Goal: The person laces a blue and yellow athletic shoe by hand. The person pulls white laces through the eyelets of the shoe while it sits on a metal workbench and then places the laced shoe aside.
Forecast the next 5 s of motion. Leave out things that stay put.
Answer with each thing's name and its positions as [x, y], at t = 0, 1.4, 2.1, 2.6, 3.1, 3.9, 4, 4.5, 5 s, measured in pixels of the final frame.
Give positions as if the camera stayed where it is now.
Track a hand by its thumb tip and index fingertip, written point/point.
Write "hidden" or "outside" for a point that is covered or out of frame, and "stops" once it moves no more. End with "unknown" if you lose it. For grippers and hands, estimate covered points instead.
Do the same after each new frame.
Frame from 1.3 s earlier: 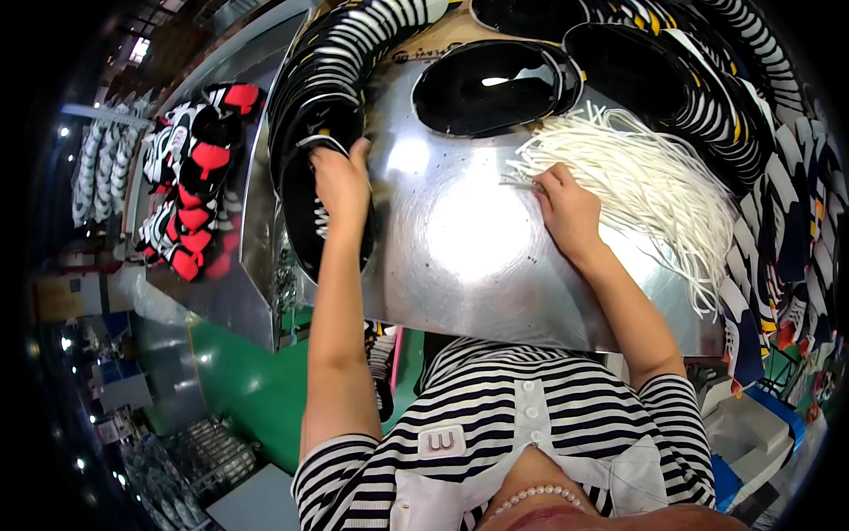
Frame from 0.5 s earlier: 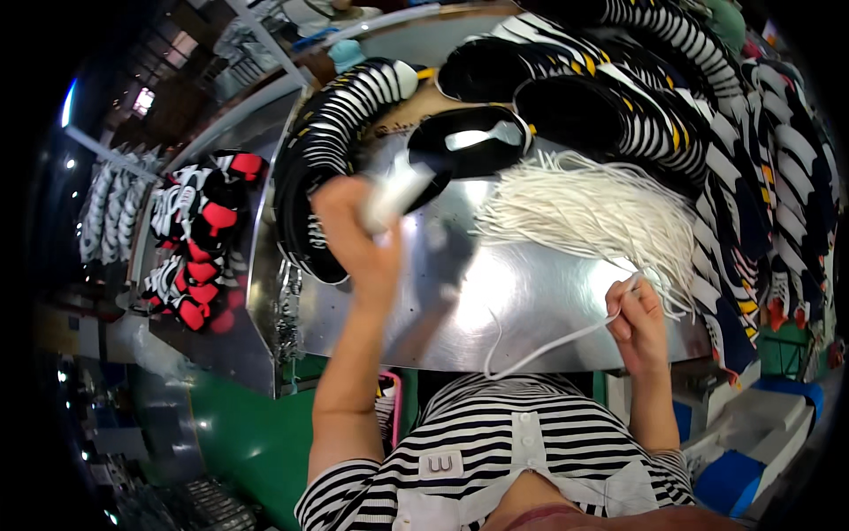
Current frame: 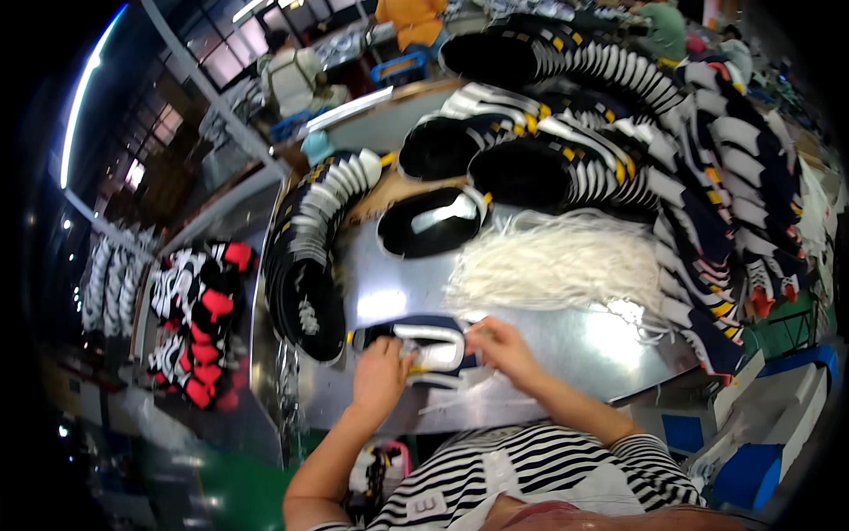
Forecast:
navy and yellow shoe upper: [415, 349] [435, 345] [431, 353] [440, 355] [443, 331] [444, 335] [451, 358] [458, 363] [464, 357]
white shoelace: [471, 372] [506, 392] [515, 389] [514, 394] [515, 382] [518, 385] [515, 377] [496, 370] [489, 344]
small lacing awl: hidden [495, 347] [516, 337] [531, 329] [539, 299] [571, 421] [551, 390] [500, 329] [518, 367]
left hand: [414, 358]/[402, 350] [462, 340]/[466, 333] [464, 349]/[466, 340] [446, 355]/[458, 354] [458, 363]/[454, 346] [453, 363]/[447, 347] [464, 384]/[460, 368] [487, 358]/[475, 360] [482, 352]/[473, 352]
right hand: [470, 336]/[468, 339] [487, 346]/[488, 340] [486, 345]/[487, 338] [516, 345]/[523, 319] [515, 306]/[524, 290] [551, 431]/[548, 424] [529, 403]/[527, 397] [481, 334]/[489, 321] [502, 366]/[507, 365]

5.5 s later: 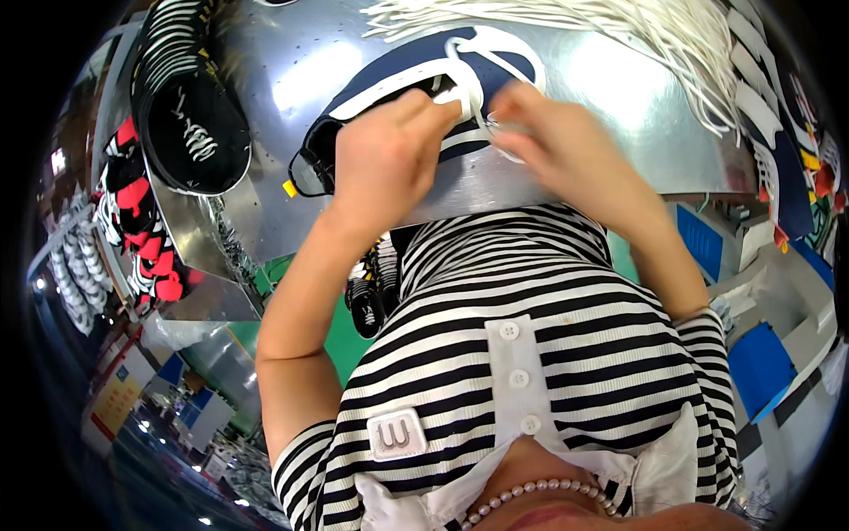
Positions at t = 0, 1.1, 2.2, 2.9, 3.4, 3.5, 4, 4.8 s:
navy and yellow shoe upper: [422, 106] [408, 97] [424, 62] [419, 98] [428, 100] [429, 97] [427, 97] [418, 110]
white shoelace: [475, 82] [471, 147] [484, 94] [477, 126] [486, 136] [486, 134] [484, 116] [458, 113]
small lacing awl: hidden [547, 56] [536, 57] [493, 78] hidden hidden hidden [495, 107]
left hand: [438, 127]/[454, 110] [415, 100]/[414, 90] [426, 61]/[412, 30] [448, 84]/[445, 85] [459, 95]/[471, 108] [454, 100]/[465, 117] [458, 91]/[453, 76] [442, 145]/[428, 142]
right hand: [502, 135]/[507, 107] [500, 66]/[516, 51] [487, 61]/[480, 58] [470, 86]/[479, 58] [463, 84]/[472, 62] [468, 87]/[476, 71] [459, 44]/[467, 31] [489, 107]/[491, 87]

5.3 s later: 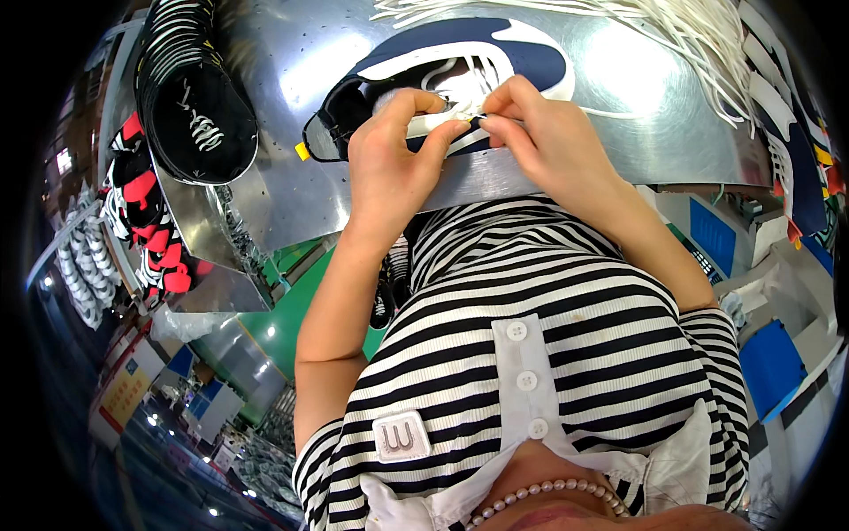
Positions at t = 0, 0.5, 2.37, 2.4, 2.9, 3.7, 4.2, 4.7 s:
white shoelace: [471, 90] hidden [472, 107] [472, 102] [489, 96] [517, 105] [515, 113] [503, 110]
small lacing awl: [478, 90] [448, 90] [493, 74] [513, 74] [518, 63] [523, 90] [543, 93] [524, 107]
left hand: [461, 124]/[435, 108] [466, 138]/[456, 136] [424, 97]/[405, 58] [421, 98]/[401, 59] [444, 82]/[417, 47] [460, 78]/[439, 43] [465, 78]/[441, 44] [460, 73]/[432, 41]
right hand: [488, 121]/[496, 110] [441, 103]/[434, 92] [476, 87]/[487, 69] [490, 90]/[502, 71] [505, 72]/[509, 59] [529, 87]/[506, 76] [514, 93]/[501, 83] [502, 117]/[490, 103]

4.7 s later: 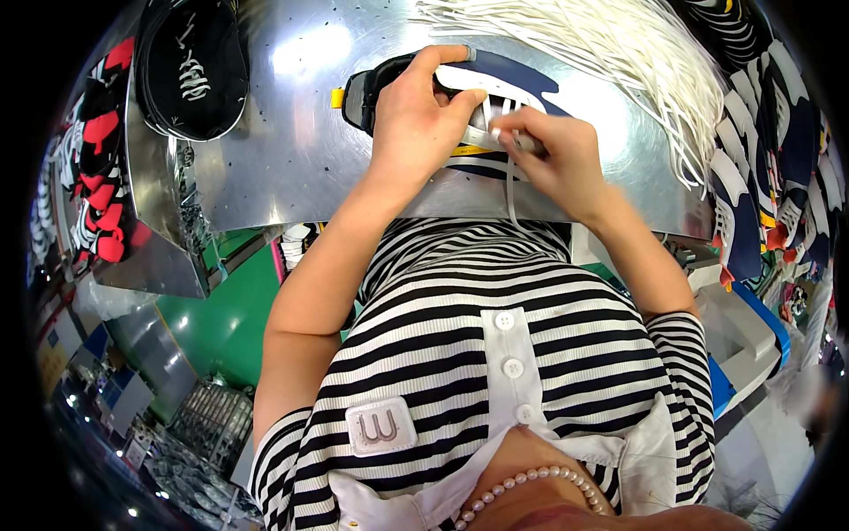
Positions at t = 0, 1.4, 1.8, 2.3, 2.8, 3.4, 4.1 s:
navy and yellow shoe upper: [462, 112] [467, 109] [469, 107] [460, 106] [468, 106] [470, 55] [463, 100]
white shoelace: [504, 139] [506, 125] [499, 128] [507, 121] [512, 126] [461, 76] [511, 100]
small lacing awl: [524, 141] [577, 155] [565, 144] [550, 131] [520, 204] [537, 157] [556, 100]
left hand: [473, 96]/[456, 58] [453, 159]/[446, 114] [472, 137]/[464, 120] [476, 140]/[477, 115] [485, 126]/[474, 109] [448, 89]/[442, 76] [484, 127]/[472, 112]
right hand: [501, 145]/[496, 131] [544, 133]/[536, 127] [520, 122]/[510, 113] [532, 122]/[530, 109] [512, 211]/[531, 207] [463, 171]/[469, 156] [522, 90]/[520, 79]

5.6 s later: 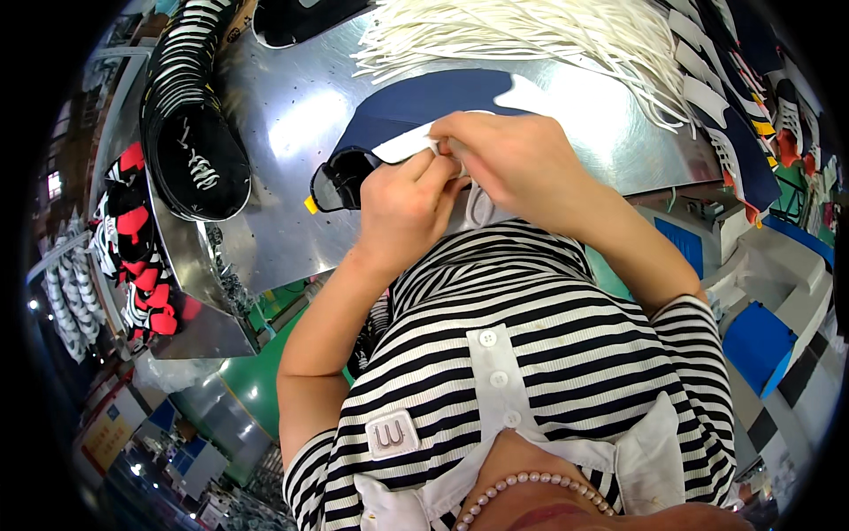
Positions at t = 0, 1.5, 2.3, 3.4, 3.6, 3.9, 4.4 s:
navy and yellow shoe upper: [431, 135] [414, 162] [416, 165] [418, 160] [415, 163] [421, 161] [418, 139]
white shoelace: [475, 199] [444, 158] [453, 167] [445, 164] [442, 166] [433, 172] [425, 136]
small lacing awl: hidden [464, 116] [483, 142] [467, 132] [480, 115] [451, 164] hidden
left hand: [455, 181]/[453, 173] [429, 138]/[406, 123] [431, 154]/[408, 128] [420, 154]/[384, 116] [420, 179]/[403, 134] [428, 167]/[409, 130] [410, 118]/[393, 100]
right hand: [459, 155]/[451, 137] [437, 134]/[429, 126] [464, 149]/[473, 144] [459, 135]/[452, 124] [458, 122]/[455, 107] [442, 164]/[424, 151] [423, 211]/[409, 203]

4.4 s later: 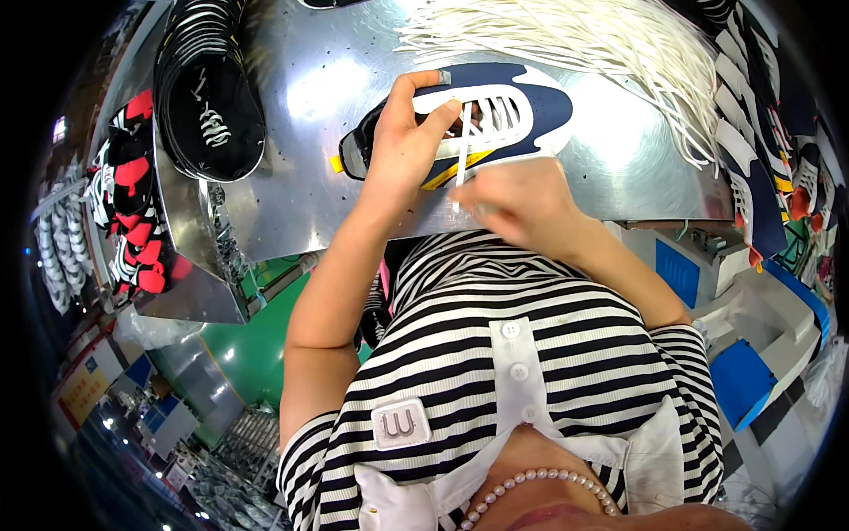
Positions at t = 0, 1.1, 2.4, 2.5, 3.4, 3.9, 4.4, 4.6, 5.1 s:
navy and yellow shoe upper: [458, 126] [445, 116] [447, 124] [439, 126] [292, 180] [216, 128] [210, 133] [205, 137] [169, 172]
navy and yellow shoe upper: [329, 3] [329, 3] [329, 3] [329, 3] [329, 3] [329, 3] [329, 3] outside [406, 136]
white shoelace: [474, 126] [477, 117] [476, 124] [474, 125] [359, 140] [211, 136] [206, 143] [202, 147] [175, 188]
white shoelace: hidden hidden hidden hidden hidden [453, 19] hidden hidden [634, 317]
small lacing awl: hidden [520, 154] hidden hidden [481, 88] [468, 15] hidden hidden hidden
left hand: [455, 103]/[438, 81] [473, 154]/[455, 132] [468, 167]/[460, 143] [470, 166]/[461, 144] [330, 192]/[330, 147] [240, 56]/[209, 81] outside [235, 4]/[227, 5] [445, 150]/[438, 124]
right hand: [456, 202]/[445, 192] [491, 157]/[497, 155] [507, 156]/[512, 153] [538, 138]/[538, 130] [453, 98]/[451, 94] [464, 18]/[462, 12] unknown

